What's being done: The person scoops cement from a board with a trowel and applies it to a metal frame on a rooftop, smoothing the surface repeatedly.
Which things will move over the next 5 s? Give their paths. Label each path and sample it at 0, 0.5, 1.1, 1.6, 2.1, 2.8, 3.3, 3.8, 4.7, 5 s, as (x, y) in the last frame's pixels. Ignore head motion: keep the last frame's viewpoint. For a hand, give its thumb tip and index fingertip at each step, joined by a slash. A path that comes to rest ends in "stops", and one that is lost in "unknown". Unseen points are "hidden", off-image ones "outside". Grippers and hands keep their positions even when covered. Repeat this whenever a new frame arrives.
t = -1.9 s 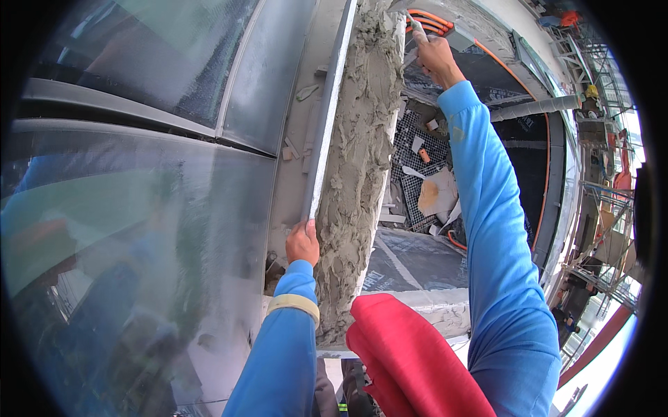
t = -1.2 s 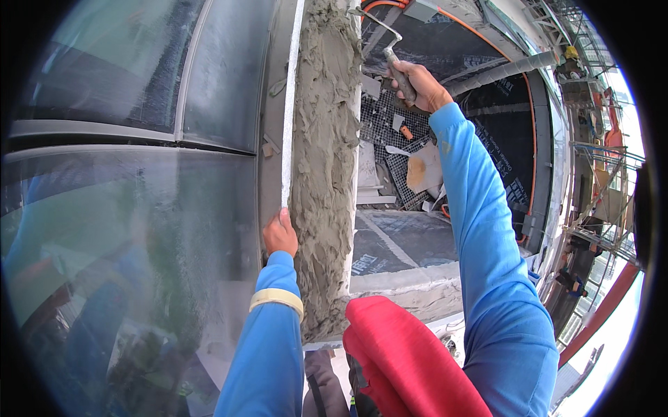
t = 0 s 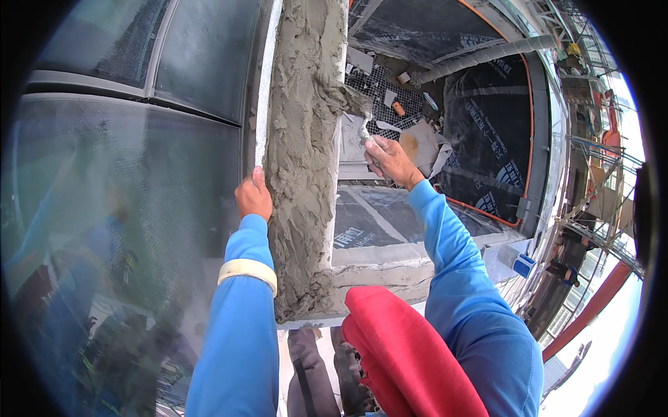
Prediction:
metal trowel with a gray handle: (366, 119) (361, 181) (351, 233) outside outside outside outside (363, 7) (338, 40) outside
right hand: (366, 142)/(369, 156) (360, 210)/(363, 218) (363, 258)/(348, 260) outside outside (358, 9)/(361, 7) (369, 19)/(369, 6) (393, 25)/(383, 7) (367, 58)/(357, 38) (371, 4)/outside

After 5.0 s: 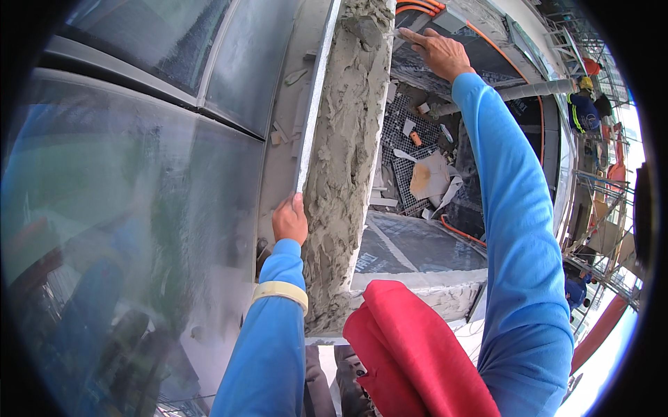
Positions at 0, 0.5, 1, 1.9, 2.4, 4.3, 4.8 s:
metal trowel with a gray handle: (388, 32) (390, 67) (376, 217) (358, 245) (348, 248) (398, 198) (359, 272)
left hand: (297, 195)/(298, 201) (297, 195)/(296, 199) (297, 189)/(296, 196) (239, 360)/(245, 355) (264, 376)/(269, 371) stops
right hand: (416, 46)/(404, 29) (395, 90)/(400, 77) (381, 252)/(385, 228) (364, 275)/(368, 252) (357, 274)/(359, 251) (402, 233)/(406, 216) (361, 298)/(369, 281)

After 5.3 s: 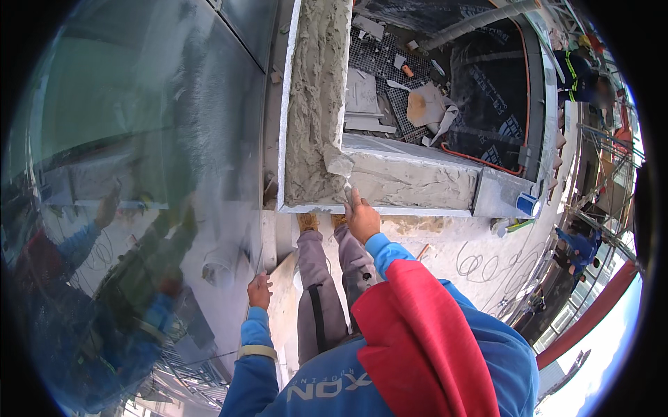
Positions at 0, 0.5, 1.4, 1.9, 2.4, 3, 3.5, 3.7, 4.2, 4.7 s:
metal trowel with a gray handle: (345, 178) (347, 207) (324, 210) (397, 199) (370, 190) (368, 189) (427, 238) (445, 278) (400, 331) (406, 356)
left hand: (262, 273)/(265, 272) (261, 278)/(263, 277) (256, 274)/(259, 273) (255, 275)/(257, 275) (249, 276)/(250, 276) (245, 266)/(248, 268) (237, 237)/(237, 234) (232, 204)/(231, 202) (298, 203)/(286, 197) (373, 191)/(358, 193)
right hand: (345, 209)/(355, 190) (351, 233)/(358, 213) (340, 235)/(339, 217) (387, 231)/(394, 222) (367, 213)/(377, 213) (361, 208)/(371, 210) (415, 262)/(416, 258) (435, 287)/(426, 290) (392, 331)/(378, 336) (399, 354)/(384, 353)

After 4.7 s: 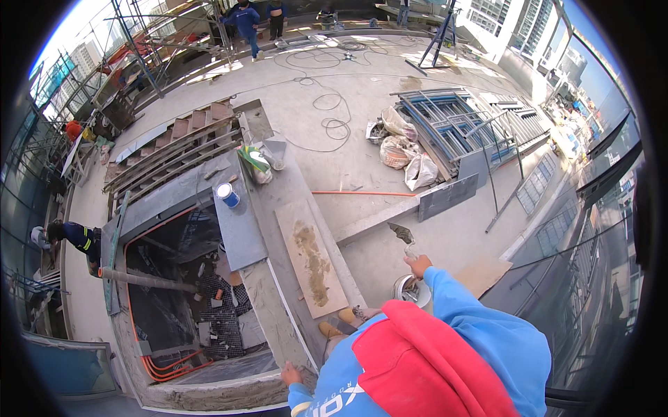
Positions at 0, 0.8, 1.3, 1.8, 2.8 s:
metal trowel with a gray handle: (408, 244) (423, 271) (393, 167) (321, 69) (275, 59)
left hand: (285, 363)/(294, 364) (238, 330)/(246, 337) (247, 260)/(252, 267) (213, 187)/(215, 190) (178, 135)/(185, 143)
right hand: (405, 259)/(413, 269) (412, 274)/(415, 285) (389, 181)/(392, 188) (318, 78)/(322, 83) (270, 67)/(274, 68)

